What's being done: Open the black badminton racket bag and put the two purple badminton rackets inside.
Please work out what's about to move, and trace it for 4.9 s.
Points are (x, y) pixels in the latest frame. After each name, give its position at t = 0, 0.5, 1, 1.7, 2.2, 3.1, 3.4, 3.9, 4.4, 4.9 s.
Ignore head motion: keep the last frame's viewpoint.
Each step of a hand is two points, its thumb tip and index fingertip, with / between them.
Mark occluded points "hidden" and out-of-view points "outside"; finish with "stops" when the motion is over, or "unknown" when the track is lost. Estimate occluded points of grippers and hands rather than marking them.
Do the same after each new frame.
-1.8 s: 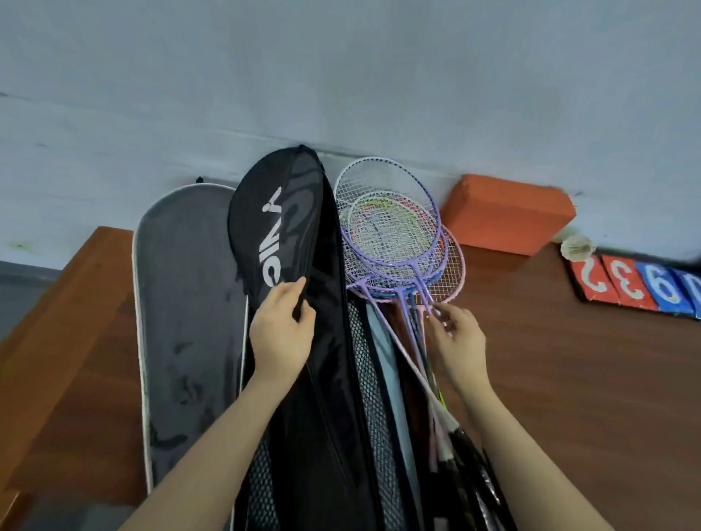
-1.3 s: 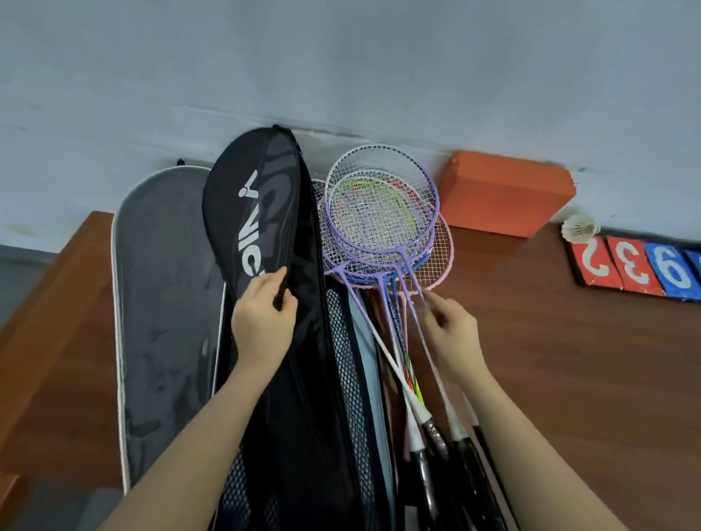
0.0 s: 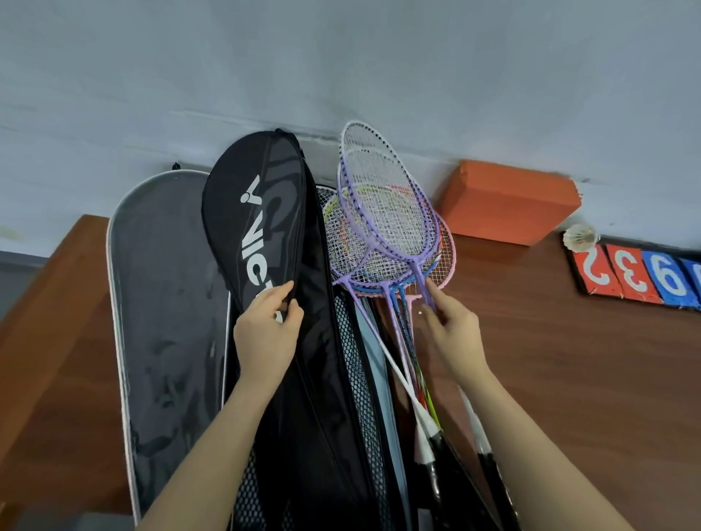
black Victor racket bag: (305, 328) (304, 333) (309, 335) (305, 358) (247, 328) (250, 360) (255, 381) (226, 391) (198, 402) (213, 370)
pair of purple badminton rackets: (425, 290) (447, 294) (432, 363) (353, 352) (285, 307) (302, 374) (295, 374) (271, 395) (232, 407) (239, 414)
left hand: (292, 301)/(290, 280) (285, 295)/(284, 274) (307, 289)/(302, 267) (293, 311)/(298, 288) (239, 309)/(247, 285) (296, 443)/(266, 388) (264, 444)/(261, 395) (249, 459)/(241, 402) (208, 468)/(209, 414) (237, 439)/(234, 393)
right hand: (425, 307)/(426, 275) (458, 324)/(443, 279) (444, 406)/(438, 367) (356, 383)/(359, 346) (285, 330)/(288, 298) (345, 432)/(331, 443) (318, 466)/(324, 466) (300, 475)/(294, 448) (243, 446)/(244, 418) outside/(282, 503)

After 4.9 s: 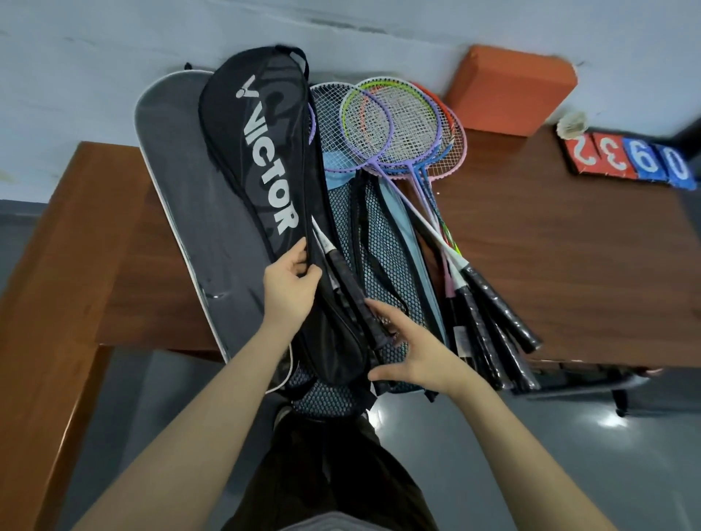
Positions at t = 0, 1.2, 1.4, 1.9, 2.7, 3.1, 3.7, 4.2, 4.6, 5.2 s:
black Victor racket bag: (287, 214) (286, 221) (287, 219) (307, 225) (302, 220) (291, 205) (263, 259) (260, 252) (235, 213) (230, 210)
left hand: (314, 268)/(305, 236) (294, 249)/(286, 225) (300, 245)/(290, 223) (326, 261)/(315, 240) (280, 204)/(259, 184) (262, 185)/(228, 162) (232, 255)/(209, 234) (234, 178)/(235, 170) (225, 108)/(232, 91) (216, 111)/(226, 103)
right hand: (365, 373)/(363, 300) (362, 335)/(350, 300) (365, 319)/(359, 278) (358, 330)/(358, 308) (325, 200)/(340, 184) (320, 187)/(328, 173) (295, 240)/(298, 220) (267, 184)/(279, 182) (253, 168)/(254, 151) (254, 130)/(252, 128)

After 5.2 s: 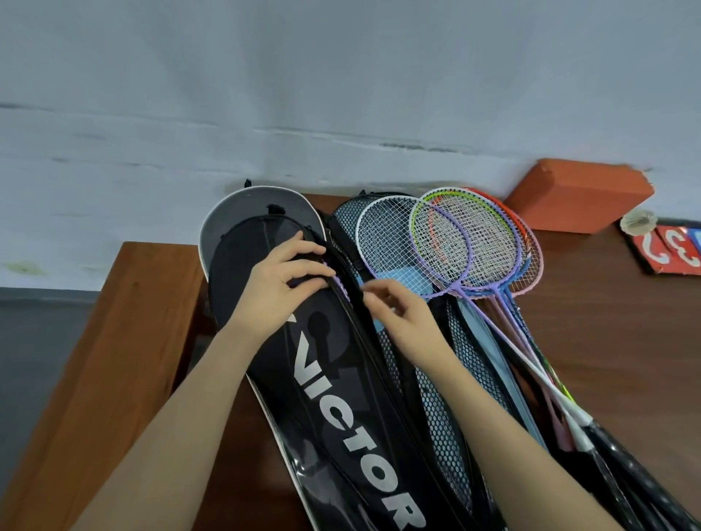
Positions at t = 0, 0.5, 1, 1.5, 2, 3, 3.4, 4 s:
black Victor racket bag: (345, 400) (340, 383) (341, 379) (352, 389) (355, 415) (360, 392) (373, 370) (395, 428)
left hand: (321, 279)/(333, 271) (315, 270)/(323, 254) (295, 233)/(303, 225) (288, 219)/(294, 212) (359, 315)/(365, 314) (394, 358)/(393, 357) (379, 322)/(383, 320) (453, 458)/(448, 453)
right hand: (363, 298)/(357, 292) (323, 231)/(315, 226) (327, 240)/(316, 234) (388, 324)/(384, 319) (388, 334)/(381, 329) (425, 394)/(422, 391) (472, 426)/(468, 429) (482, 464)/(476, 466)

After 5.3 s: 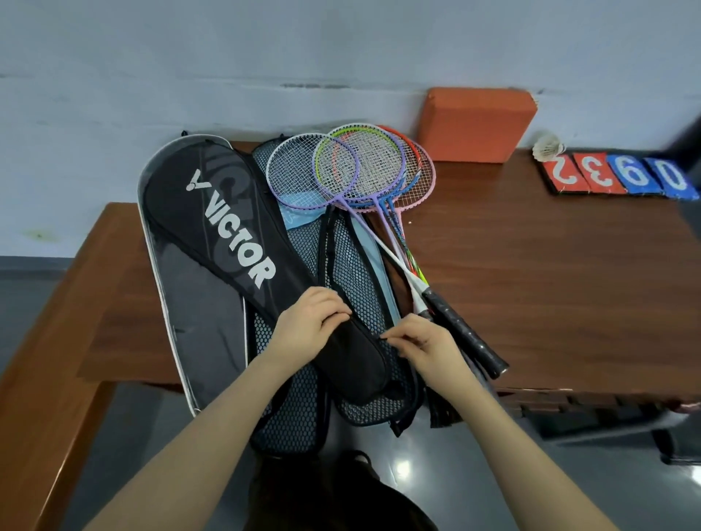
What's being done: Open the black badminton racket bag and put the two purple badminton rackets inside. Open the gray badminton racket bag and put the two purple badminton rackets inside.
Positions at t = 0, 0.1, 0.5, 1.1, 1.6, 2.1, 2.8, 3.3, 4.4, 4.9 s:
black Victor racket bag: (263, 268) (265, 264) (264, 249) (259, 259) (259, 268) (250, 270) (131, 278) (144, 275) (150, 279) (147, 273)
gray clear-front racket bag: (197, 301) (197, 301) (197, 301) (197, 301) (197, 301) (197, 301) (197, 301) (250, 279) (238, 279) (239, 278)
left hand: (349, 314)/(350, 313) (350, 304)/(351, 301) (353, 281)/(355, 278) (284, 306)/(245, 289) (284, 310)/(245, 294) (234, 292)/(204, 274) (109, 303)/(94, 282) (157, 307)/(112, 290) (150, 300)/(122, 285) (146, 299)/(115, 272)
right hand: (393, 340)/(383, 341) (405, 341)/(393, 340) (411, 343)/(403, 345) (320, 289)/(323, 263) (294, 286)/(289, 253) (282, 288)/(285, 253) (148, 294)/(160, 275) (251, 277)/(270, 269) (213, 275)/(222, 263) (218, 268)/(235, 238)

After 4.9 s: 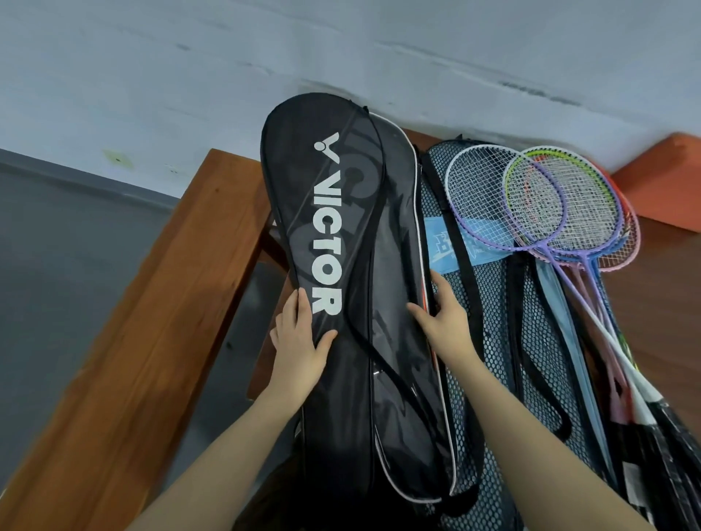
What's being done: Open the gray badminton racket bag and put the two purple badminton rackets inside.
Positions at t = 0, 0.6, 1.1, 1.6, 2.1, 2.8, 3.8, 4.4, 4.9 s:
black Victor racket bag: (329, 290) (359, 293) stops
gray clear-front racket bag: (396, 301) (447, 324) (489, 345) (577, 384) (618, 356) (524, 317) (547, 326) (539, 317) (527, 301)
left hand: (333, 325)/(299, 284) (337, 327)/(331, 301) (470, 331)/(442, 290) (548, 366)/(520, 326) (580, 310)/(570, 277) (558, 304)/(540, 287) (561, 303)/(586, 280) (539, 301)/(548, 260) (520, 283)/(528, 246)
right hand: (411, 304)/(430, 270) (475, 307)/(496, 272) (532, 336)/(553, 299) (654, 387)/(672, 350) outside (567, 321)/(572, 308) (598, 329)/(607, 331) (576, 307)/(574, 286) (590, 289)/(589, 276)

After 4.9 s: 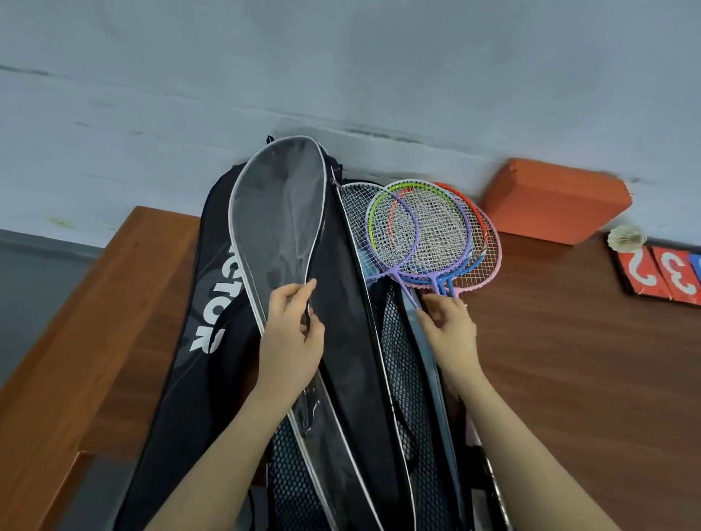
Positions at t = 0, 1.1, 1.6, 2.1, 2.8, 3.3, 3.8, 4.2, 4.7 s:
gray clear-front racket bag: (318, 328) (325, 323) (329, 321) (331, 325) (345, 333) (360, 343) (332, 333) (313, 321) (306, 335)
pair of purple badminton rackets: (422, 293) (457, 300) (449, 293) (507, 278) (480, 366) (426, 343) (370, 321) (348, 286) (348, 309)
left hand: (312, 311)/(315, 276) (344, 310)/(345, 277) (347, 308)/(347, 274) (349, 306)/(348, 275) (360, 296)/(354, 273) (364, 317)/(361, 287) (337, 308)/(342, 279) (322, 313)/(326, 281) (342, 321)/(337, 292)
right hand: (419, 310)/(422, 298) (460, 324)/(457, 320) (443, 308)/(443, 287) (490, 285)/(494, 258) (472, 379)/(459, 345) (413, 351)/(417, 317) (368, 327)/(365, 296) (352, 292)/(351, 271) (391, 336)/(390, 324)

